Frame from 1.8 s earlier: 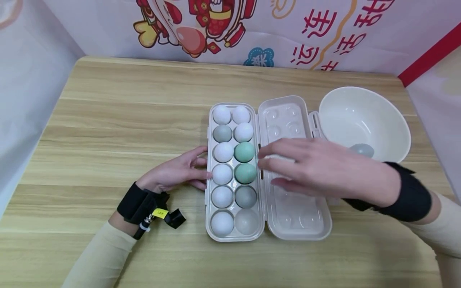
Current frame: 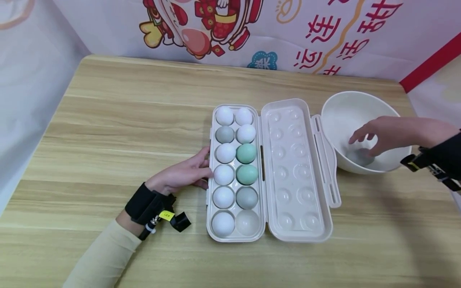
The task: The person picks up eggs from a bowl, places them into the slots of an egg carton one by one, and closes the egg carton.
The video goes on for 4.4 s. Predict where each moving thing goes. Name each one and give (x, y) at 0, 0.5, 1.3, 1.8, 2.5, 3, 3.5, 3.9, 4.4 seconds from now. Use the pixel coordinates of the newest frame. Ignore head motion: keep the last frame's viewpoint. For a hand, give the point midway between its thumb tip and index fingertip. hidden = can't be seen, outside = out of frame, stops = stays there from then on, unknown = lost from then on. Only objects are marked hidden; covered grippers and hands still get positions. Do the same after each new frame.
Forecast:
grey egg: (361, 155) (359, 156) (356, 153) (354, 143) (350, 127) (346, 125) (339, 130) (333, 134) (317, 145)
right hand: (352, 152) (351, 157) (350, 155) (345, 146) (344, 131) (343, 131) (337, 135) (331, 139) (314, 151)

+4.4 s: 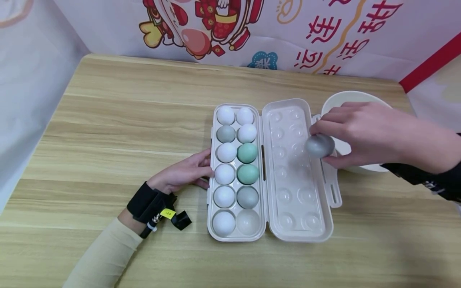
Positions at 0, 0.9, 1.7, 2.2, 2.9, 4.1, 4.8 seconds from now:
grey egg: (320, 146) (286, 175) hidden hidden hidden (248, 221) (248, 221)
right hand: (316, 151) (285, 175) (251, 202) (244, 217) (238, 218) (250, 208) (281, 196)

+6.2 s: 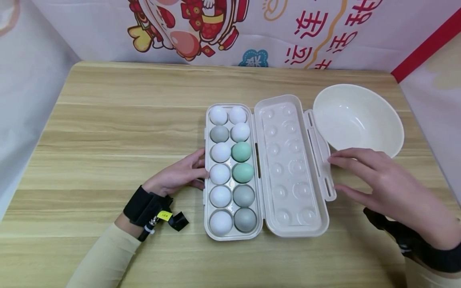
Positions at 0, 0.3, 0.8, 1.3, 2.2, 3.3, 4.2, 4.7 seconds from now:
white plastic egg carton with hinged lid: (261, 169) (261, 169) (262, 169) (262, 168) (262, 168) (265, 167) (273, 167) (276, 166)
left hand: (211, 161) (211, 161) (212, 160) (212, 160) (212, 160) (214, 159) (222, 161) (224, 159)
right hand: (328, 176) (331, 170) (322, 171) (317, 168) (317, 159) (319, 157) (328, 157) (329, 155)

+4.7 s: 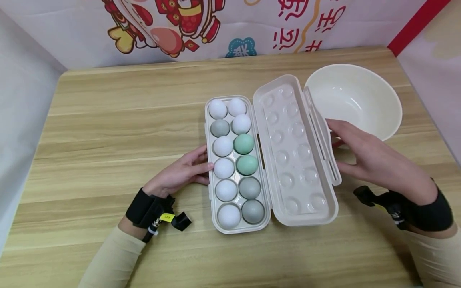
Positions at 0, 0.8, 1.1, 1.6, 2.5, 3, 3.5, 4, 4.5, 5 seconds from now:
white plastic egg carton with hinged lid: (265, 158) (263, 158) (262, 157) (260, 157) (253, 158) (250, 158) (249, 159) (247, 160) stops
left hand: (214, 155) (214, 154) (211, 151) (209, 150) (205, 152) (205, 151) (206, 153) (209, 155) stops
right hand: (318, 143) (313, 144) (312, 143) (307, 146) (287, 151) (279, 152) (277, 154) (273, 159) (269, 162) (264, 164)

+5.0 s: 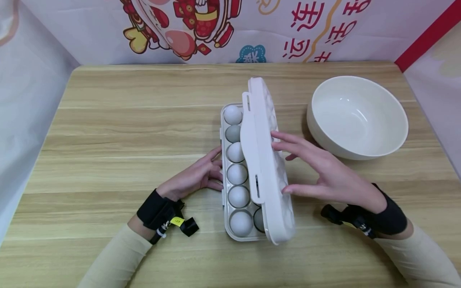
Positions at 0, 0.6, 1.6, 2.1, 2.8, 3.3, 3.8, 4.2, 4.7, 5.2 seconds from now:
left hand: (219, 156) (220, 155) (221, 155) (223, 154) (217, 147) (222, 149) (226, 153) (226, 156) (226, 157) (222, 156)
right hand: (275, 168) (271, 169) (260, 176) (255, 178) (246, 179) (241, 180) (239, 181) stops

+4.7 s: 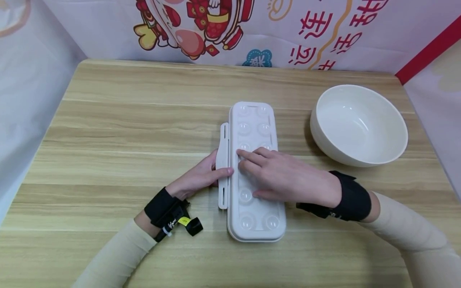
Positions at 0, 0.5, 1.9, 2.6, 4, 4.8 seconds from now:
left hand: (231, 157) (227, 156) (227, 150) (233, 147) (234, 149) (242, 150)
right hand: (242, 181) (241, 181) (243, 181) (243, 176) (268, 133) (267, 133)

